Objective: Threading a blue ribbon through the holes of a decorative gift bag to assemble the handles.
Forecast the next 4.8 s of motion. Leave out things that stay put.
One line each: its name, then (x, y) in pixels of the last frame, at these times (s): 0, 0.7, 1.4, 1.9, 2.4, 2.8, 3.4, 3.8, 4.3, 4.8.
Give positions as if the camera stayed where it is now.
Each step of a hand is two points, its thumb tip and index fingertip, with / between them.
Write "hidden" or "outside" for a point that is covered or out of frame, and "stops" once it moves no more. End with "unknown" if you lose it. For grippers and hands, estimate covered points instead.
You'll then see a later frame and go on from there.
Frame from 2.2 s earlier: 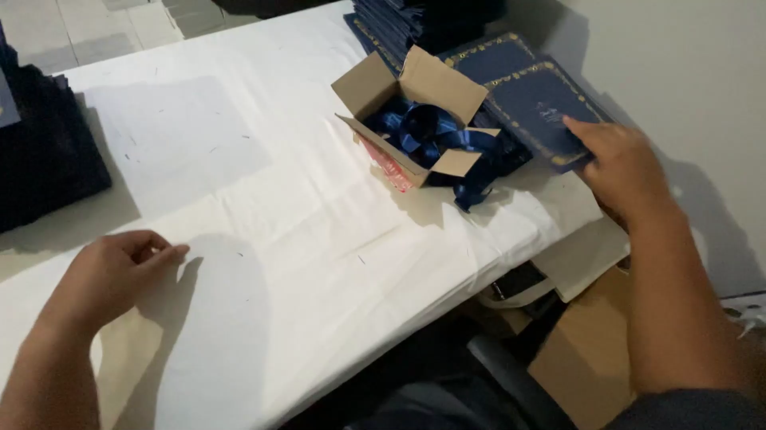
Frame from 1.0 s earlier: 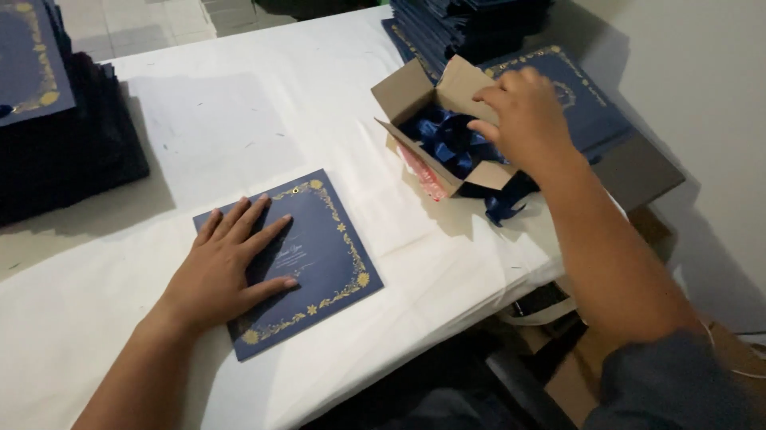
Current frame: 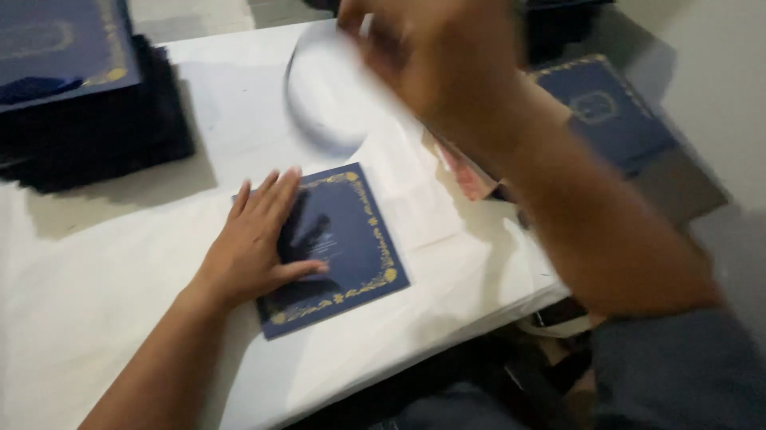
blue satin ribbon: (293, 102) (326, 204) (434, 213) (417, 200) (409, 195) (416, 202) stops
left hand: (325, 272)/(298, 174) (210, 171)/(210, 167) (304, 218)/(303, 227) (322, 230)/(309, 186) (296, 210)/(298, 200) (283, 199)/(288, 197) (290, 213)/(297, 196) (293, 216)/(300, 201) (296, 221)/(301, 211) (289, 222)/(299, 213)
right hand: (359, 36)/(350, 31) (448, 224)/(450, 232) (306, 217)/(297, 203) (293, 230)/(290, 223) (298, 201)/(302, 208) (309, 199)/(309, 208) (311, 206)/(308, 208) (311, 204)/(310, 210) (312, 208)/(309, 211) (307, 211)/(302, 211)

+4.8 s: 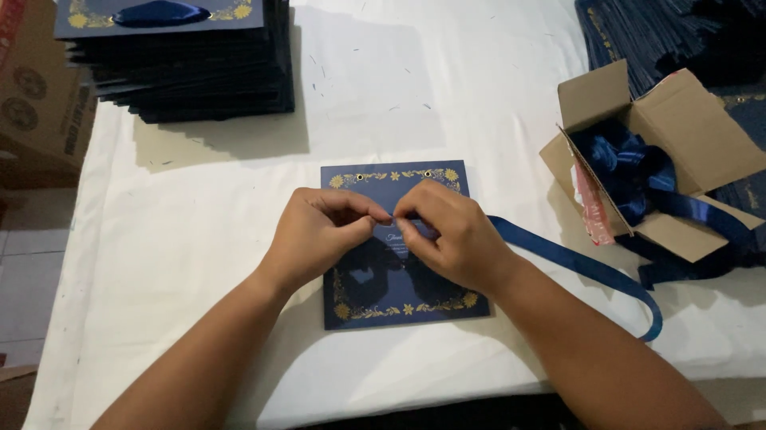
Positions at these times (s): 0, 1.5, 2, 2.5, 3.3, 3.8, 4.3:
navy gift bag with gold floral border: (401, 244) (401, 244) (397, 248) (387, 262) (405, 272) (409, 273) (411, 272)
blue satin ribbon: (529, 240) (540, 243) (595, 269) (564, 249) stops
left hand: (372, 221)/(385, 214) (377, 183)/(378, 168) (421, 195)/(421, 162) (410, 187)/(404, 171) (401, 190)/(422, 183) (416, 196)/(430, 182) (418, 187)/(432, 176)
right hand: (396, 217)/(389, 215) (402, 205)/(402, 207) (470, 149)/(472, 152) (424, 187)/(426, 190) (421, 191)/(427, 197) (423, 191)/(431, 196) (421, 191)/(424, 197)

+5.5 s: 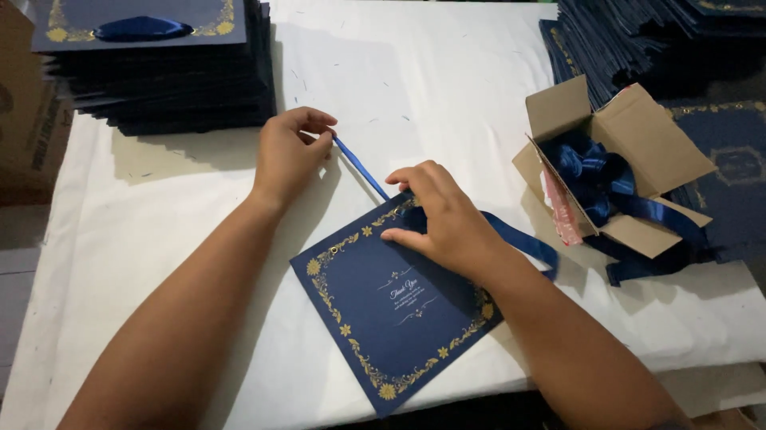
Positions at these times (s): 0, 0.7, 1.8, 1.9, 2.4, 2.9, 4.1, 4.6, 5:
blue satin ribbon: (493, 226) (407, 156) (400, 199) (414, 191) (390, 205) (394, 199) (384, 192) stops
left hand: (328, 142)/(337, 125) (434, 174)/(423, 175) (396, 215)/(399, 203) (391, 218)/(395, 200) (371, 205)/(367, 169) (366, 209)/(368, 204) (366, 222)/(372, 212) (355, 218)/(371, 217) (359, 221)/(372, 217)
right hand: (385, 234)/(387, 180) (424, 161)/(425, 151) (395, 215)/(392, 166) (374, 228)/(367, 175) (372, 222)/(371, 201) (381, 207)/(380, 205) (383, 212)/(376, 213) (379, 221)/(374, 223) (380, 216)/(377, 221)

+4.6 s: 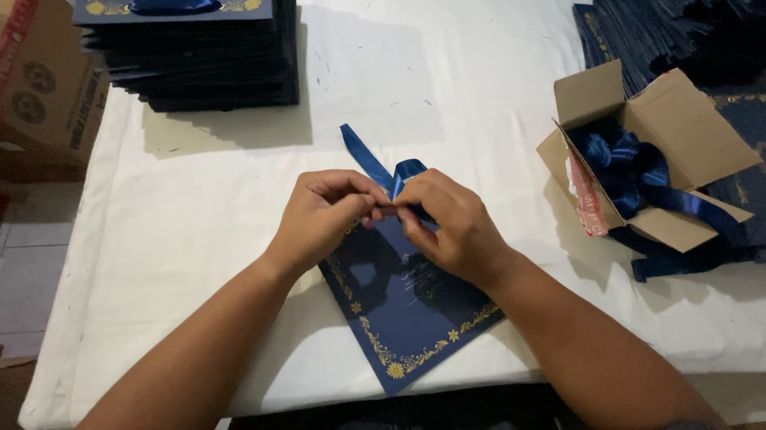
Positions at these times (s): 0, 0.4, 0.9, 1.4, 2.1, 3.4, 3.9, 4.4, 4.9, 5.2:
navy gift bag with gold floral border: (412, 278) (412, 278) (412, 278) (412, 278) (413, 275) (432, 278) (433, 278) (427, 289) (428, 301) (432, 300)
blue satin ribbon: (405, 174) (403, 173) (405, 174) (406, 174) (406, 174) (423, 167) (423, 163) (442, 160) (385, 229) (395, 226)
left hand: (374, 200)/(389, 199) (377, 202)/(391, 200) (388, 197)/(394, 196) (388, 197)/(394, 207) (337, 223)/(330, 224) (366, 240)/(378, 238) (376, 244)/(378, 239) (347, 195)/(348, 171) (305, 148)/(289, 110) (361, 217)/(324, 232)
right hand: (397, 203)/(393, 204) (398, 198)/(395, 204) (404, 194)/(400, 197) (396, 202)/(396, 198) (399, 201)/(398, 200) (385, 234)/(398, 241) (378, 240)/(386, 238) (368, 267)/(377, 221) (408, 211)/(408, 162) (422, 187)/(429, 192)

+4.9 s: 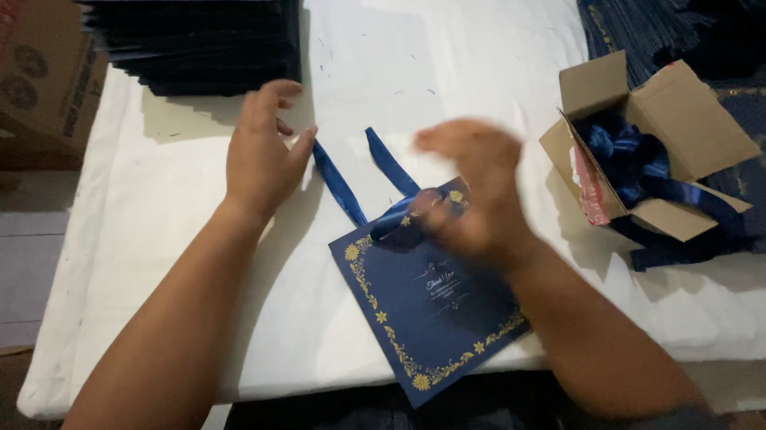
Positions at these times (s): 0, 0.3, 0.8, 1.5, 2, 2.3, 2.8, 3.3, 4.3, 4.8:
navy gift bag with gold floral border: (437, 287) (439, 286) (421, 298) (409, 307) stops
blue satin ribbon: (390, 217) (400, 215) (391, 212) (396, 233) stops
left hand: (311, 135)/(296, 95) (366, 205)/(329, 220) (362, 199)/(358, 195) (366, 170)/(350, 176) (382, 147)/(367, 122) (377, 146)/(371, 136) (360, 130)/(351, 112) (350, 113)/(355, 106) (364, 120)/(372, 110) (384, 124)/(386, 119)
right hand: (417, 196)/(418, 147) (428, 176)/(434, 181) (423, 194)/(430, 195) (441, 150)/(442, 150) (394, 144)/(412, 145) (398, 161)/(404, 149) (373, 175)/(386, 160) (376, 176)/(384, 154) (390, 136)/(388, 138) (396, 130)/(399, 140)

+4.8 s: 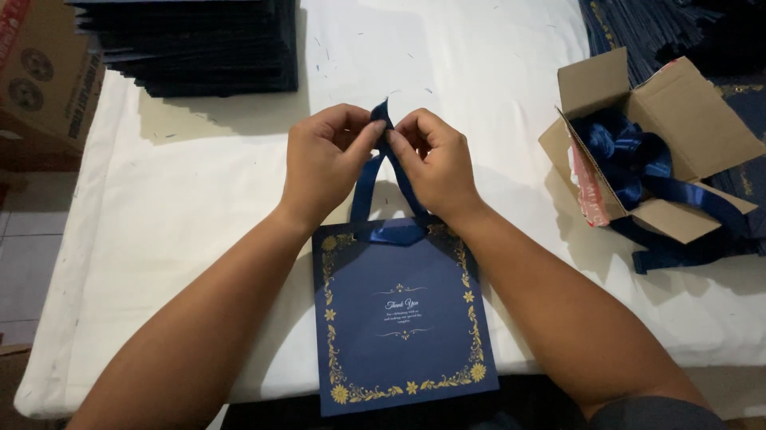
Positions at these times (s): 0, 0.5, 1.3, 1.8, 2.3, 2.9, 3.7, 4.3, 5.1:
navy gift bag with gold floral border: (401, 311) (401, 311) (401, 311) (401, 311) (401, 311) (399, 305) (378, 294) (377, 284) (379, 241)
blue satin ribbon: (393, 233) (393, 231) (394, 231) (392, 232) (391, 228) (387, 225) (373, 216) (365, 207) (374, 161)
left hand: (378, 126)/(380, 121) (377, 118)/(382, 127) (372, 119)/(372, 116) (371, 135)/(379, 122) (385, 176)/(391, 148) (381, 138)/(381, 141) (361, 101)/(363, 107) (340, 92)/(347, 91) (354, 93)/(359, 92)
right hand: (391, 132)/(394, 142) (391, 130)/(389, 132) (380, 137)/(380, 141) (380, 143)/(382, 144) (375, 166)/(382, 171) (373, 172)/(377, 166) (362, 169)/(372, 159) (374, 159)/(370, 156) (398, 150)/(382, 159)

